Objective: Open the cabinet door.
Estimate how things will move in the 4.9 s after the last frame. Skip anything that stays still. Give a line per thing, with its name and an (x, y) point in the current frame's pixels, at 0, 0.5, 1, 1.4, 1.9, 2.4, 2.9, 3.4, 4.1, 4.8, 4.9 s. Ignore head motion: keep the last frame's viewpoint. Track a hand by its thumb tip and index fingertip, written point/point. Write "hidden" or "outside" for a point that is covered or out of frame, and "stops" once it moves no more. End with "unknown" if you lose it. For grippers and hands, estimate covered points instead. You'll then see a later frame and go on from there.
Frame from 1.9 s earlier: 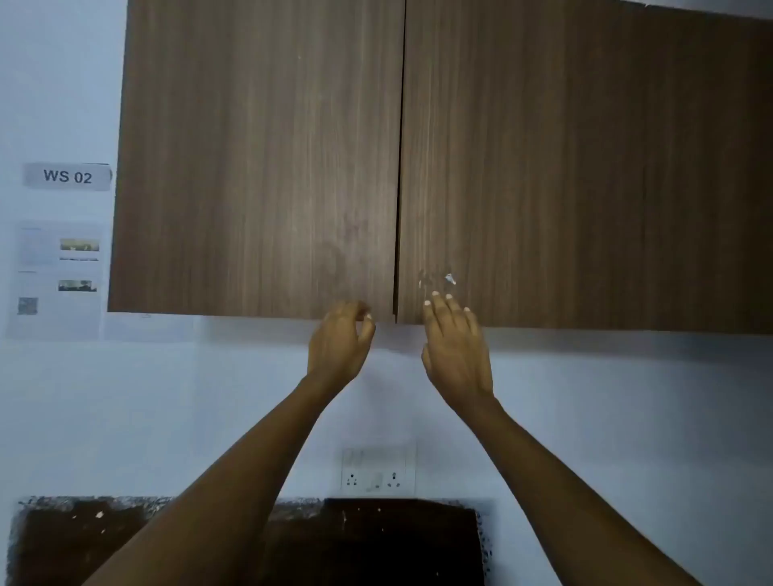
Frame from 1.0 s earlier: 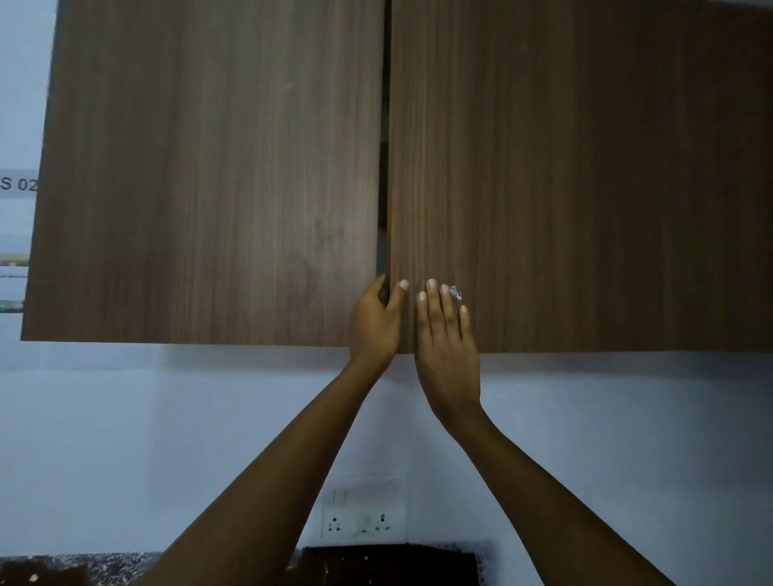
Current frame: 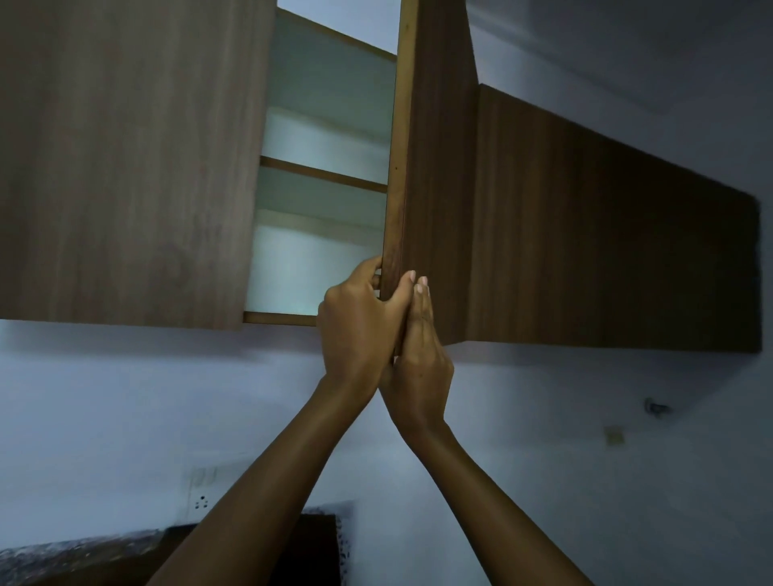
wood-grain cabinet door: (432, 169) (548, 172) (604, 179) (609, 182) (525, 206) (525, 206) (525, 206) hidden hidden hidden hidden
wood-grain cabinet door: (127, 157) (127, 157) (127, 157) (127, 157) (127, 157) (127, 157) (127, 157) (115, 156) (80, 138) outside outside
left hand: (409, 264)/(388, 251) (597, 284)/(552, 256) (722, 340)/(685, 310) (747, 356)/(708, 326) (626, 357)/(622, 324) (300, 355)/(310, 332) (216, 341)/(225, 296) (215, 330)/(215, 275) (188, 328)/(169, 261) outside outside
right hand: (375, 328)/(418, 283) (574, 332)/(534, 320) (695, 342)/(693, 354) (719, 348)/(705, 351) (606, 382)/(595, 380) (338, 353)/(361, 320) (243, 296)/(265, 273) (232, 274)/(232, 261) (186, 251)/(202, 235) outside outside

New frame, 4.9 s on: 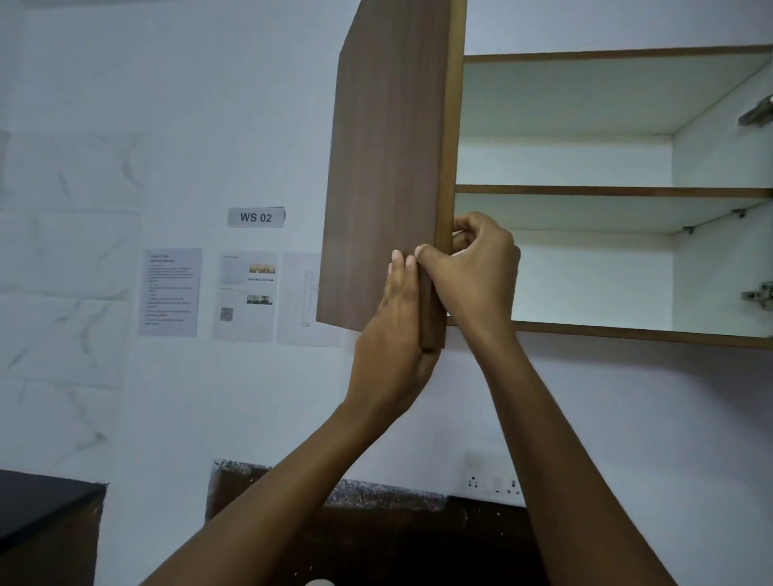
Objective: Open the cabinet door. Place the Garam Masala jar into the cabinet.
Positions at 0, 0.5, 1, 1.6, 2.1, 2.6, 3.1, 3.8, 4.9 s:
wood-grain cabinet door: (389, 175) (239, 132) (206, 144) (196, 185) stops
left hand: (440, 325)/(413, 249) (192, 317)/(180, 297) (111, 307)/(118, 295) (142, 315)/(72, 252) (281, 578)/(300, 501) outside outside outside outside
right hand: (419, 238)/(439, 228) (156, 238)/(162, 222) (96, 238)/(110, 226) (104, 297)/(140, 249) (272, 550)/(290, 500) outside outside outside outside

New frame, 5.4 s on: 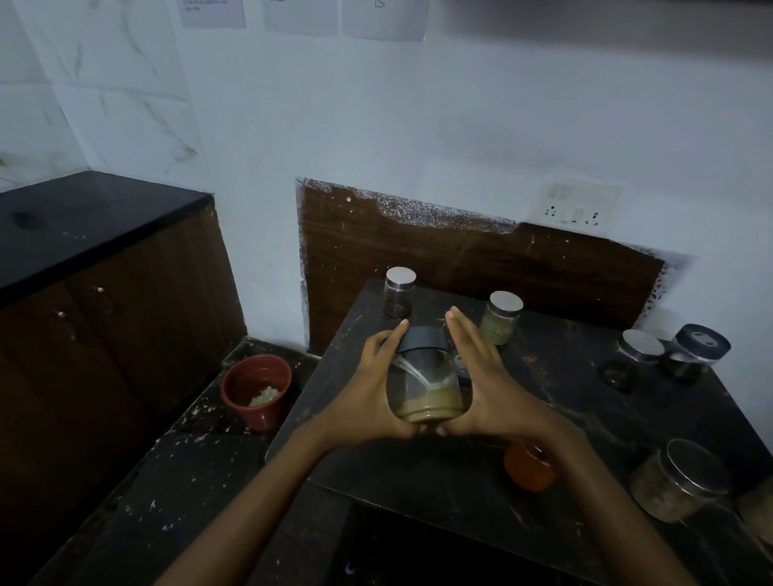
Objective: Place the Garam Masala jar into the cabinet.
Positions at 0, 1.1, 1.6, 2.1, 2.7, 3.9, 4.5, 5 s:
Garam Masala jar with grey lid: (425, 376) (440, 376) (452, 374) (461, 360) (497, 281) outside outside outside
left hand: (424, 426)/(404, 317) (442, 432)/(409, 319) (463, 431)/(431, 307) (453, 417)/(432, 300) (483, 346)/(479, 223) outside outside outside
right hand: (430, 430)/(448, 308) (447, 431)/(459, 316) (444, 419)/(456, 310) (474, 421)/(485, 295) (500, 361)/(533, 225) outside outside outside

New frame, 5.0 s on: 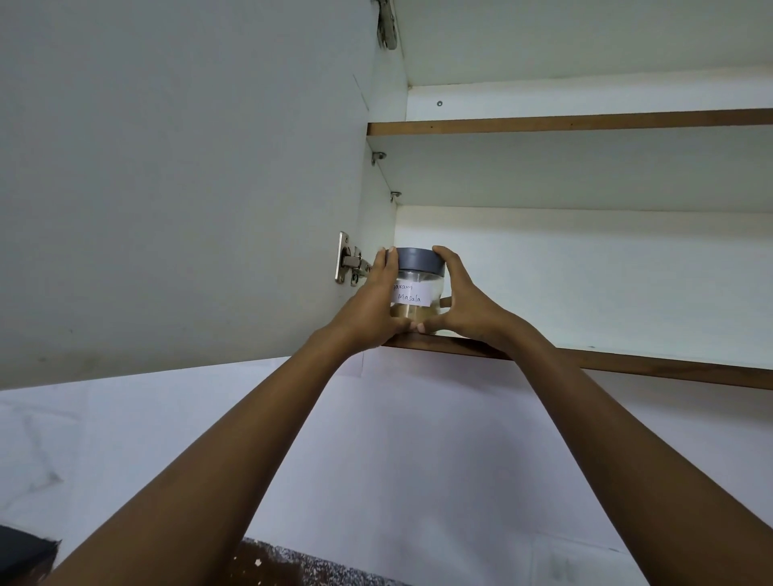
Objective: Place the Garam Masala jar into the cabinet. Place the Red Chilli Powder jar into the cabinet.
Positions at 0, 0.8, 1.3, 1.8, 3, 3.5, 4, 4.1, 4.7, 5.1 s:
left hand: (415, 321)/(389, 243) (439, 398)/(440, 328) outside unknown
right hand: (418, 326)/(431, 250) (445, 393)/(456, 309) outside unknown

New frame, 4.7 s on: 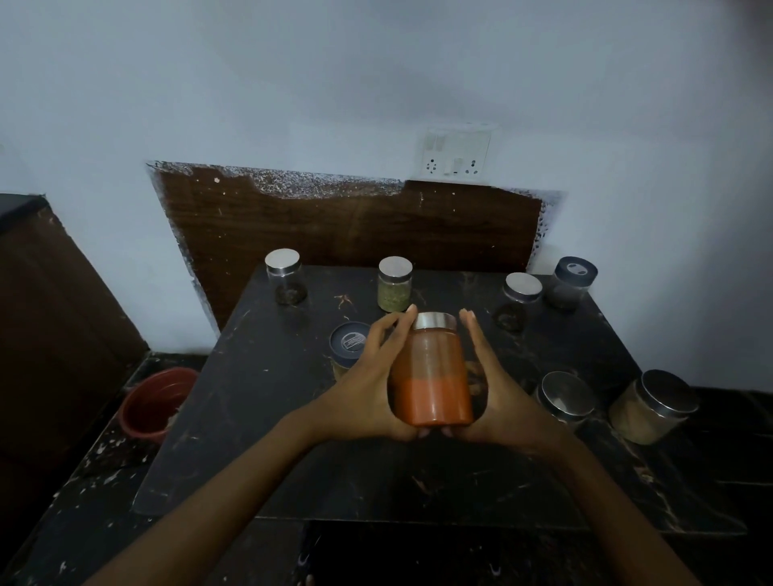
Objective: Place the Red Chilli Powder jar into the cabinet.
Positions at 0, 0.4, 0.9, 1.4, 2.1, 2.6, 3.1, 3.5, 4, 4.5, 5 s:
Red Chilli Powder jar with steel lid: (434, 371) (435, 369) (434, 357) (425, 367) (417, 350) (415, 319) (368, 69) outside outside outside outside
left hand: (433, 432)/(412, 302) (432, 439)/(421, 304) (426, 418)/(404, 288) (434, 430)/(422, 296) (419, 420)/(393, 277) (416, 385)/(395, 243) (367, 149)/outside outside outside outside outside
right hand: (438, 433)/(465, 309) (428, 431)/(457, 307) (432, 422)/(464, 297) (409, 428)/(434, 304) (420, 412)/(433, 275) (416, 394)/(435, 242) (370, 152)/outside outside outside outside outside

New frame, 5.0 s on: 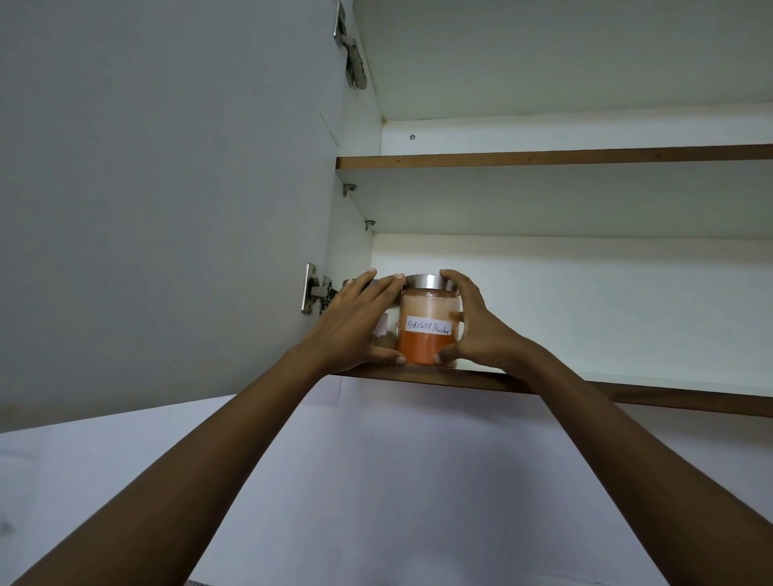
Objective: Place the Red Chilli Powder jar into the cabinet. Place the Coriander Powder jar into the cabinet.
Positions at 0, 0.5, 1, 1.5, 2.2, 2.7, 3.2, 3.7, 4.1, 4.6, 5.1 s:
left hand: (408, 357)/(400, 272) (428, 359)/(422, 298) outside/(475, 556) outside unknown
right hand: (433, 355)/(438, 275) (431, 370)/(458, 278) outside/(492, 548) outside unknown

